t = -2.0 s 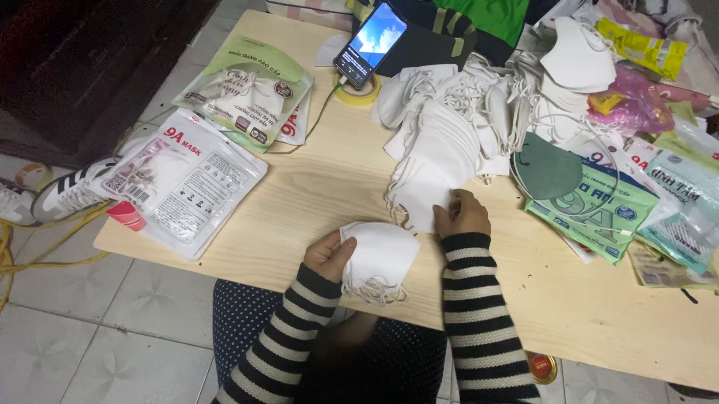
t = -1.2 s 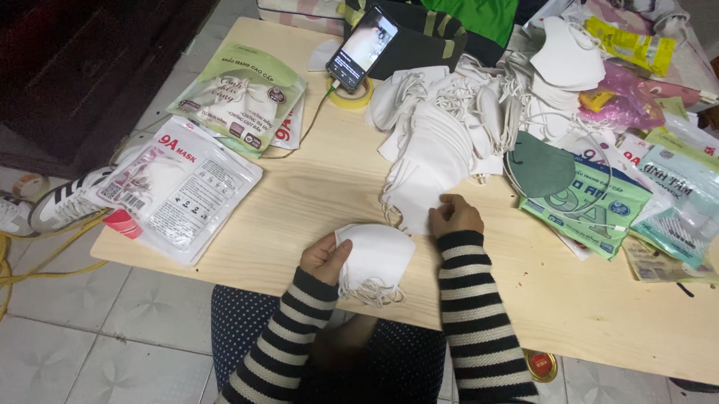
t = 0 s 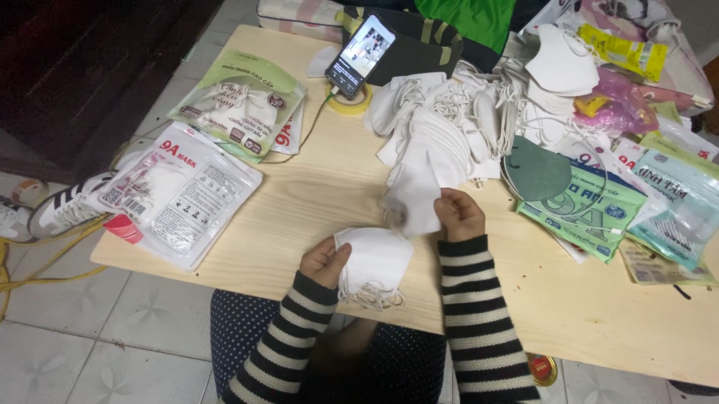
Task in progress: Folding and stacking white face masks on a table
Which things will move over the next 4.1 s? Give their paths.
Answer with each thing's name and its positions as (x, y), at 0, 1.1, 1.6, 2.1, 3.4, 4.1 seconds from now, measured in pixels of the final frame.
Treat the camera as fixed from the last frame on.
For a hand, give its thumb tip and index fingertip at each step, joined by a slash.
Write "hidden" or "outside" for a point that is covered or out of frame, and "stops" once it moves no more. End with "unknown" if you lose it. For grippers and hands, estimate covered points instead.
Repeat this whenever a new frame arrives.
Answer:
right hand: (437, 203)/(443, 192) (416, 203)/(424, 200) (418, 214)/(443, 190) (445, 196)/(447, 194) (420, 208)/(436, 187) (446, 179)/(442, 175)

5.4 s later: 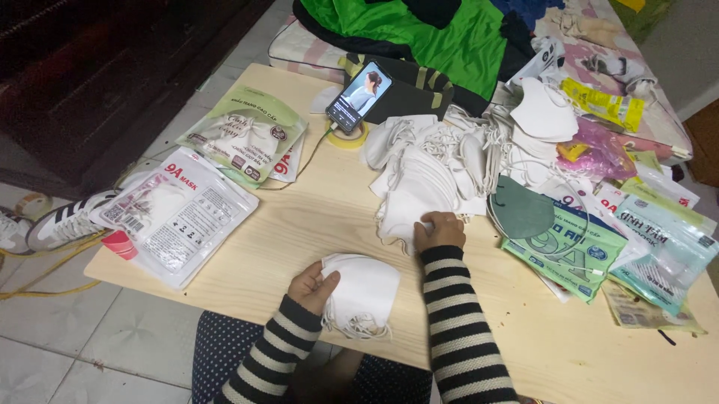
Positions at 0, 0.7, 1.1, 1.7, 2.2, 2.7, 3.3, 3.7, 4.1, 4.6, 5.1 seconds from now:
white face mask: (406, 219) (406, 218) (406, 220) (361, 286) hidden hidden hidden hidden hidden hidden hidden
white face mask: hidden hidden hidden (412, 214) (412, 214) (412, 214) (393, 237) (361, 279) (360, 282) hidden hidden
left hand: (337, 271)/(339, 261) (337, 270)/(338, 260) (337, 271)/(338, 260) (328, 262)/(335, 254) (333, 267)/(333, 257) (332, 269)/(334, 258) (332, 271)/(315, 242) (330, 266)/(336, 264) (335, 271)/(340, 264) (332, 270)/(341, 268) (334, 271)/(338, 279)
right hand: (417, 225)/(426, 221) (417, 227)/(428, 217) (422, 220)/(427, 216) (370, 277)/(369, 268) (378, 250)/(381, 235) (409, 233)/(433, 213) (403, 230)/(409, 222) (370, 262)/(374, 258) (370, 262)/(372, 261) (417, 229)/(436, 213) (416, 229)/(428, 222)

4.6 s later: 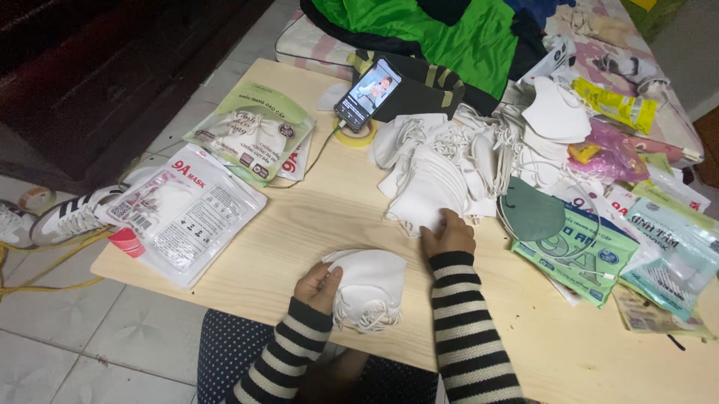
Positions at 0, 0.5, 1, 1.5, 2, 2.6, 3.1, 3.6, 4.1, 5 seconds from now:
stack of white face masks: (367, 287) (368, 287) (368, 286) (365, 284) (366, 286) (366, 286) (389, 254) (382, 235) (383, 240) (385, 246)
white face mask: (419, 206) (419, 207) (422, 214) (360, 269) (361, 276) (364, 280) hidden hidden hidden hidden
white face mask: hidden hidden hidden hidden hidden hidden (421, 202) (421, 202) (431, 197) (389, 226)
left hand: (338, 270)/(347, 268) (340, 270)/(344, 279) (335, 266)/(339, 271) (330, 260)/(338, 268) (333, 260)/(343, 267) (335, 265)/(339, 268) (373, 225)/(371, 223) (343, 197)/(349, 194) (356, 203)/(364, 199) (360, 202)/(369, 200)
right hand: (423, 229)/(442, 212) (422, 228)/(435, 222) (421, 226)/(425, 220) (388, 272)/(392, 267) (376, 262)/(378, 245) (374, 266)/(375, 257) (449, 212)/(455, 208) (437, 215)/(460, 198) (449, 205)/(465, 203) (407, 219)/(414, 214)

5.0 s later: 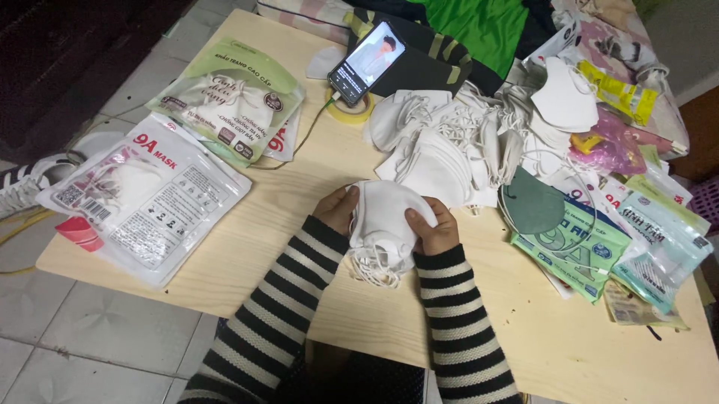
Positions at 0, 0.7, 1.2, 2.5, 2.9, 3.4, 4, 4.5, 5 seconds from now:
stack of white face masks: (382, 236) (380, 233) (347, 210) (380, 232) (374, 227) (376, 229) (379, 229) stops
white face mask: hidden hidden (425, 183) (425, 183) (441, 201) (381, 219) hidden hidden hidden
white face mask: hidden hidden hidden hidden hidden (428, 179) (428, 179) (392, 220) (383, 219)
left hand: (356, 187)/(365, 184) (349, 188)/(354, 186) (323, 175)/(332, 173) (366, 195)/(365, 197) (352, 187)/(352, 185) (356, 189)/(359, 190) (358, 186)/(360, 194) (356, 189)/(362, 194) (369, 196)/(371, 198)
right hand: (409, 209)/(415, 203) (414, 208)/(421, 203) (440, 195)/(446, 194) (443, 197)/(453, 197) (462, 193)/(465, 196) (406, 198)/(409, 197) (438, 196)/(448, 197) (420, 205)/(424, 201) (399, 209)/(404, 206)

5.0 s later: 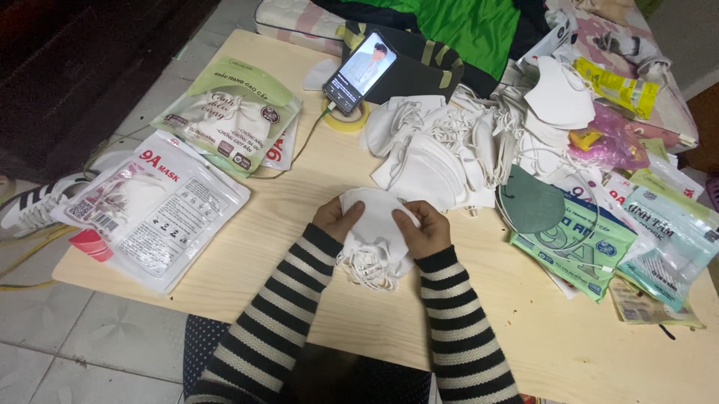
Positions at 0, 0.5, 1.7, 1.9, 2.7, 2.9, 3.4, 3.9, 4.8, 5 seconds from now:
stack of white face masks: (376, 233) (379, 234) (376, 235) (372, 226) (367, 221) (365, 221) (330, 190) (358, 213) (375, 233) (376, 234)
white face mask: (424, 183) (424, 183) (383, 220) (374, 211) hidden hidden hidden hidden hidden hidden
white face mask: hidden hidden hidden hidden hidden hidden (370, 242) (447, 212) (380, 233) hidden
left hand: (362, 200)/(366, 203) (357, 201)/(360, 204) (351, 192)/(358, 197) (351, 195)/(352, 197) (347, 196)/(346, 195) (343, 195)/(342, 191) (295, 181)/(302, 173) (334, 193)/(334, 187) (356, 210)/(358, 194) (360, 216)/(354, 179)
right hand: (393, 212)/(398, 209) (426, 205)/(453, 190) (408, 206)/(415, 203) (429, 198)/(422, 201) (440, 203)/(457, 183) (442, 204)/(459, 182) (369, 246)/(388, 225) (459, 212)/(478, 193) (424, 203)/(437, 194) (436, 214)/(457, 194)

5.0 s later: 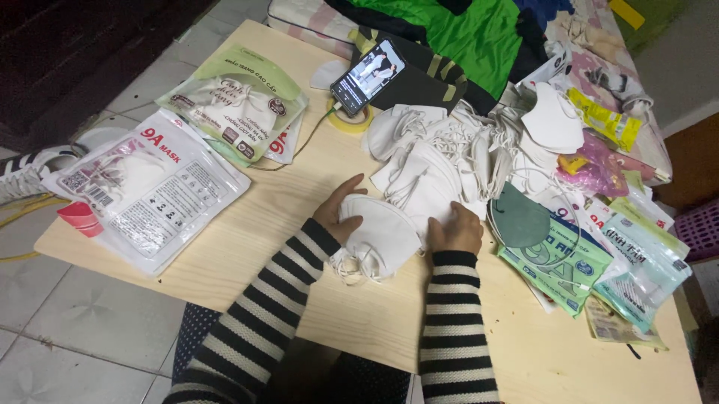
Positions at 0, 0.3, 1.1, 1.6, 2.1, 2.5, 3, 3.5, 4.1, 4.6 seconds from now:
stack of white face masks: (376, 236) (379, 240) (364, 244) (374, 242) (375, 245) (369, 236) (372, 235) (372, 237) (373, 242) (357, 217)
white face mask: (430, 204) (430, 204) (402, 221) (378, 237) hidden hidden hidden hidden hidden hidden
white face mask: hidden hidden hidden (425, 204) (425, 204) (425, 204) (425, 204) (444, 205) (379, 235) (357, 203)
left hand: (362, 216)/(360, 179) (360, 220)/(360, 181) (364, 207)/(368, 205) (362, 209)/(364, 213) (366, 213)/(366, 215) (350, 202)/(355, 194) (354, 201)/(360, 200) (349, 199)/(357, 197) (358, 204)/(369, 214) (320, 182)/(329, 180)
right hand: (433, 222)/(454, 205) (434, 221)/(455, 207) (425, 214)/(433, 210) (434, 213)/(454, 205) (431, 219)/(444, 216) (427, 223)/(444, 212) (427, 222)/(441, 216) (450, 209)/(460, 210) (387, 231)/(394, 225) (384, 234)/(401, 217)

